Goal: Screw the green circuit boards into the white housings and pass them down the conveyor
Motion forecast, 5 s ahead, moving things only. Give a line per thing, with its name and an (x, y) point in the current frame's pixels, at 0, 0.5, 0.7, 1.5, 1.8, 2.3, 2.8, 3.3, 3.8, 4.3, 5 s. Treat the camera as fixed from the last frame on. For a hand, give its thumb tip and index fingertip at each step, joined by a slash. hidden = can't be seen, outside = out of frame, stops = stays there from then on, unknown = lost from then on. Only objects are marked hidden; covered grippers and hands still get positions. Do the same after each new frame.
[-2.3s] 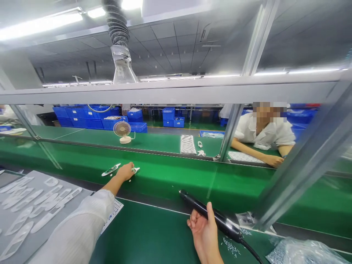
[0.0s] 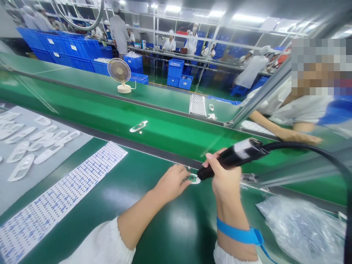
black electric screwdriver: (232, 158) (291, 175) (288, 174) (285, 174) (285, 174) (288, 176) (279, 172) (259, 166) (253, 163) (243, 162) (234, 160)
white housing with green circuit board: (190, 179) (213, 166) (213, 136) (232, 142) (232, 142) (232, 142) (232, 142) (232, 142) (232, 142) (232, 142) hidden
white housing with green circuit board: (139, 126) (139, 126) (139, 126) (153, 128) (163, 131) (189, 180) (194, 182) (197, 184) stops
left hand: (190, 180)/(191, 177) (192, 164)/(192, 161) (193, 135)/(190, 134) (164, 129)/(160, 130) (172, 136)/(169, 132) (192, 175)/(190, 168) (195, 179)/(194, 174) (201, 183)/(198, 186) (199, 187)/(196, 180) (198, 187)/(195, 182) (198, 187)/(194, 183)
right hand: (206, 152)/(215, 155) (269, 157)/(275, 163) (264, 157)/(272, 162) (263, 159)/(270, 162) (263, 159)/(270, 163) (263, 160)/(271, 163) (260, 159)/(262, 160) (242, 158)/(244, 156) (224, 160)/(230, 156) (216, 160)/(222, 157) (206, 161)/(214, 163)

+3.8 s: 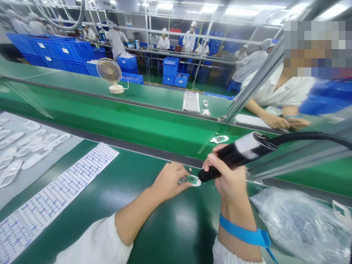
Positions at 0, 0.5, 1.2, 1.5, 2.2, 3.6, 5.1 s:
black electric screwdriver: (238, 155) (229, 155) (221, 154) (223, 154) (242, 157) (246, 162) (243, 174)
white housing with green circuit board: (190, 180) (189, 180) (188, 180) (188, 180) (199, 165) (292, 146) (292, 146)
left hand: (191, 184)/(188, 177) (191, 184)/(188, 179) (191, 184)/(187, 180) (190, 184)/(186, 180) (191, 166)/(189, 163) (200, 186)/(197, 185) (215, 211)/(211, 202)
right hand: (210, 154)/(216, 150) (202, 155)/(209, 151) (194, 157)/(202, 159) (196, 156)/(204, 158) (218, 152)/(223, 152) (229, 153)/(230, 153) (271, 178)/(247, 161)

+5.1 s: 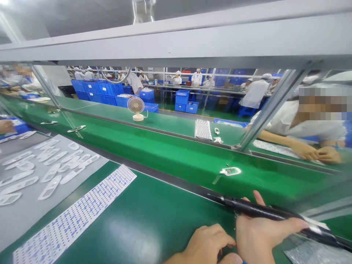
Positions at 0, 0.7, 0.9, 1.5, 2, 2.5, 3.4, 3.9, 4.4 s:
left hand: (241, 262)/(234, 248) (233, 257)/(230, 254) (235, 259)/(230, 255) (232, 253)/(231, 257) (231, 245)/(226, 257) (230, 246)/(226, 257) (230, 249)/(227, 261) stops
right hand: (305, 224)/(272, 199) (297, 223)/(272, 205) (294, 222)/(271, 206) (294, 223)/(272, 208) (290, 214)/(272, 207) (289, 215)/(274, 211) (292, 218)/(272, 208) (294, 217)/(272, 205) (292, 217)/(270, 204)

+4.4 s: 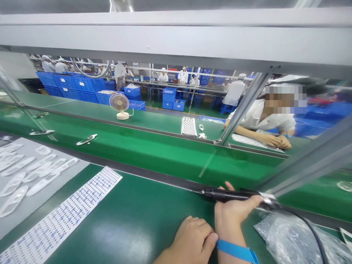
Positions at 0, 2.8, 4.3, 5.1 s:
black electric screwdriver: (239, 197) (246, 190) (236, 183) (236, 180)
white housing with green circuit board: (87, 140) (185, 191) (189, 195) (191, 195)
left hand: (211, 233)/(209, 243) (183, 188)/(182, 182) (198, 207)/(199, 201) (200, 209)/(200, 210)
right hand: (259, 197)/(243, 189) (235, 174)/(242, 179) (218, 170)/(224, 174) (219, 171)/(223, 174)

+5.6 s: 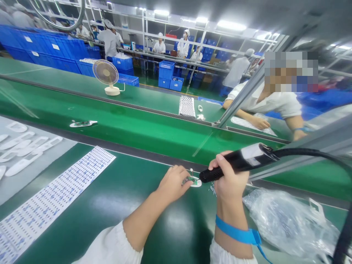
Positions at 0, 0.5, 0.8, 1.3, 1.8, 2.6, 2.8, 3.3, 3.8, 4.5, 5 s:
black electric screwdriver: (238, 162) (232, 162) (230, 161) (227, 160) (256, 167) (250, 168) (253, 170) (253, 169) (250, 169) (252, 170) (262, 173)
white housing with green circuit board: (191, 181) (191, 181) (191, 181) (190, 182) (197, 178) (264, 146) stops
white housing with green circuit board: (84, 124) (84, 124) (84, 124) (84, 124) (84, 124) (84, 124) (84, 124) (84, 124) (84, 124) (159, 137) (212, 187)
left hand: (190, 181)/(190, 179) (190, 181)/(189, 179) (192, 187)/(191, 181) (192, 187)/(191, 180) (191, 181)/(191, 176) (196, 178)/(203, 174) (200, 191)/(203, 187) (200, 188)/(201, 190) (201, 191)/(201, 192) (155, 136)/(152, 135) (181, 174)/(179, 178)
right hand: (217, 154)/(222, 157) (212, 154)/(217, 157) (209, 153)/(214, 157) (206, 153)/(211, 160) (234, 155)/(239, 158) (236, 156)/(235, 159) (241, 157)/(240, 160) (239, 157)/(238, 160) (237, 158)/(236, 160) (241, 158)/(238, 160) (244, 163)/(243, 164)

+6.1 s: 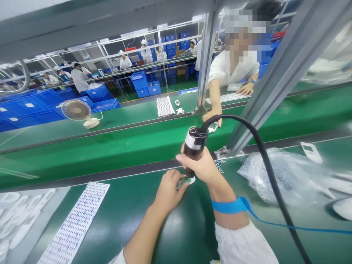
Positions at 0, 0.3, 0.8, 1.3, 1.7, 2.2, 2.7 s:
black electric screwdriver: (194, 149) (189, 150) (201, 147) (228, 142) (229, 142) (235, 142) (235, 142)
white housing with green circuit board: (185, 181) (186, 181) (187, 181) (174, 141) (171, 133) (178, 134) (178, 134)
left hand: (187, 182)/(185, 179) (187, 182)/(186, 176) (187, 182)/(186, 178) (172, 143)/(170, 143) (172, 138)/(171, 137) (201, 169)/(202, 170) (202, 170)/(202, 170)
right hand: (176, 155)/(184, 156) (173, 159)/(183, 158) (184, 149)/(189, 147) (210, 136)/(215, 138) (213, 135)/(217, 137) (217, 135)/(220, 137) (218, 136)/(220, 137)

